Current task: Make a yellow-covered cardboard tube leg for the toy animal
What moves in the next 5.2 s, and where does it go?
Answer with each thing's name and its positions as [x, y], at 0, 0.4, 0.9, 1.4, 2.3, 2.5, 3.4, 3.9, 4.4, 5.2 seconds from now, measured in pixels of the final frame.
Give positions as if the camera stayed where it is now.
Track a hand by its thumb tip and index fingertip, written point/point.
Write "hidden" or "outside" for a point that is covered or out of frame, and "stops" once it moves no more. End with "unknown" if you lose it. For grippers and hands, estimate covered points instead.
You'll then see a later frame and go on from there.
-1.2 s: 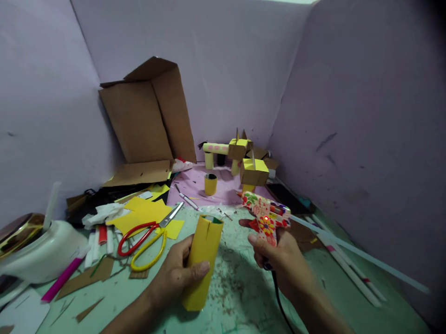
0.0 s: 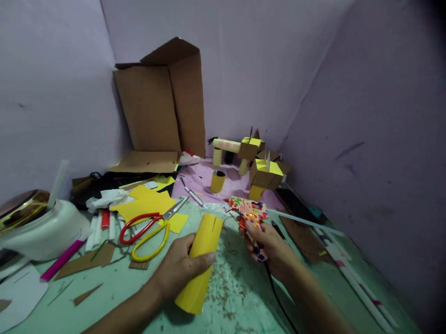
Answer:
long yellow-covered cardboard tube: [199, 263] [203, 268] [206, 271] [208, 274] [209, 274] [209, 268] [231, 278] [229, 282] [227, 280] [224, 280]
floral hot glue gun: [249, 213] [243, 220] [241, 213] [236, 216] [244, 208] [237, 214] [235, 220] stops
left hand: [220, 255]/[210, 255] [224, 258]/[217, 255] [227, 260]/[221, 261] [229, 263]/[223, 262] [228, 269]/[220, 266] [226, 267]/[217, 260] [223, 253]/[217, 274] [218, 247]/[213, 251] [210, 244]/[200, 263] [207, 242]/[204, 256]
right hand: [243, 221]/[244, 237] [247, 224]/[241, 241] [243, 231]/[241, 228] [239, 232]/[236, 231] [246, 221]/[243, 231] [241, 225]/[240, 236] [239, 242]/[221, 237] [228, 246]/[209, 250] [220, 252]/[204, 255] [215, 250]/[202, 257]

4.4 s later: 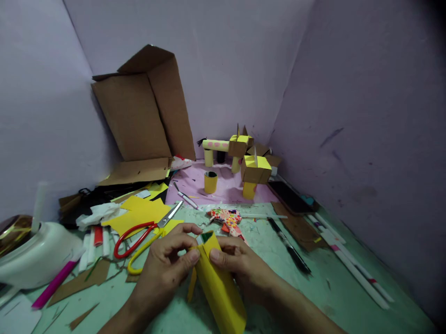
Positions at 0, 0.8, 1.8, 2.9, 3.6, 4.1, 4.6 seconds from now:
left hand: [201, 248]/[193, 269] [199, 247]/[197, 261] [197, 246]/[193, 267] [195, 246]/[193, 252] [196, 245]/[192, 251] [198, 248]/[194, 239] [200, 242]/[194, 235]
right hand: [210, 256]/[197, 260] [205, 254]/[195, 262] [202, 252]/[199, 262] [203, 248]/[204, 260] [204, 250]/[207, 262] [202, 254]/[201, 270] [203, 252]/[204, 264]

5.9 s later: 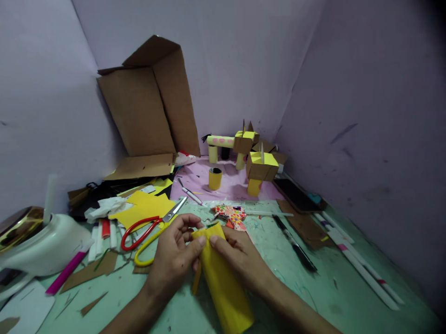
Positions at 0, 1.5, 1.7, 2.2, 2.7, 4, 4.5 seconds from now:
left hand: [211, 235]/[200, 224] [207, 235]/[198, 225] [207, 235]/[198, 224] [210, 235]/[200, 227] [205, 231]/[204, 244] [199, 227]/[198, 245] [198, 228]/[194, 250]
right hand: [209, 237]/[208, 251] [205, 247]/[206, 250] [205, 246]/[206, 251] [205, 247]/[205, 249] [206, 249]/[207, 249] [235, 219]/[246, 231] [218, 233]/[221, 216]

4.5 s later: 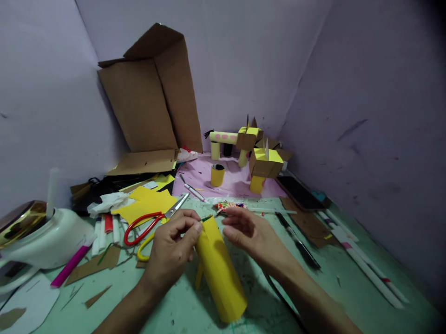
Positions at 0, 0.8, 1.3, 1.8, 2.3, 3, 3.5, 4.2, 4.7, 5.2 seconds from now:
long yellow-covered cardboard tube: [220, 271] [227, 273] [227, 273] [226, 274] [226, 275] [226, 278] [224, 272] [239, 242] [244, 235] [240, 230]
scissors with red and yellow handles: [156, 225] [156, 225] [156, 225] [156, 225] [156, 225] [156, 225] [156, 225] [161, 224] [154, 214] hidden
left hand: [202, 224]/[198, 246] [205, 229]/[206, 248] [206, 231]/[210, 241] [209, 235]/[207, 236] [209, 241]/[209, 248] [206, 240]/[209, 246] [204, 238]/[205, 246] [150, 233]/[159, 212] [150, 215]/[150, 201] unknown
right hand: [221, 229]/[224, 212] [207, 245]/[207, 244] [209, 246]/[205, 245] [208, 246]/[207, 246] [204, 249]/[203, 247] [206, 249]/[205, 248] [228, 219]/[219, 221] [231, 244]/[225, 226] [236, 246]/[230, 226] [239, 254]/[235, 240]

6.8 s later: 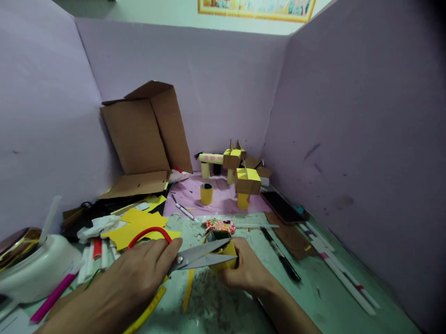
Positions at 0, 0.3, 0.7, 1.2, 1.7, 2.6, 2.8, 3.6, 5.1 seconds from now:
long yellow-covered cardboard tube: [222, 252] [223, 250] [222, 248] [225, 255] [221, 255] [208, 244] [203, 243] [213, 253] [209, 252]
scissors with red and yellow handles: [169, 264] [170, 264] [171, 265] [159, 251] [154, 243] [149, 246] stops
left hand: [156, 262]/[181, 244] [155, 262]/[180, 244] [151, 261]/[179, 246] [157, 245]/[168, 232] [156, 243]/[158, 232] [214, 260]/[210, 237] [212, 259]/[210, 236] [219, 275]/[219, 266] [215, 255]/[215, 256]
right hand: [222, 276]/[220, 266] [222, 273]/[218, 261] [222, 270]/[222, 261] [221, 268]/[210, 246] [214, 272]/[207, 251] [205, 271]/[201, 232] [203, 273]/[202, 225] [221, 234]/[212, 235] [232, 220]/[214, 230]

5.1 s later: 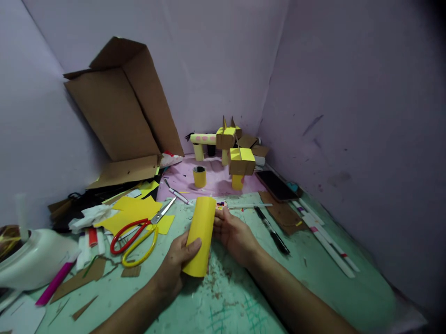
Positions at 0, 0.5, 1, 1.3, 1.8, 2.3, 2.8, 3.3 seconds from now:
long yellow-covered cardboard tube: [200, 237] [197, 242] [201, 237] [206, 237] [206, 235] [204, 243] [209, 240] [205, 260]
left hand: [206, 240]/[207, 239] [196, 239]/[207, 245] [208, 258]/[212, 241] [212, 257]/[214, 242] [214, 255]/[214, 238] [210, 249]/[206, 233] [213, 250]/[207, 235] [210, 253]/[210, 235]
right hand: [222, 205]/[205, 215] [210, 216]/[200, 223] [205, 225]/[201, 218] [205, 234]/[202, 219] [207, 232]/[202, 222] [198, 271]/[194, 224] [201, 263]/[200, 223] [200, 270]/[193, 241]

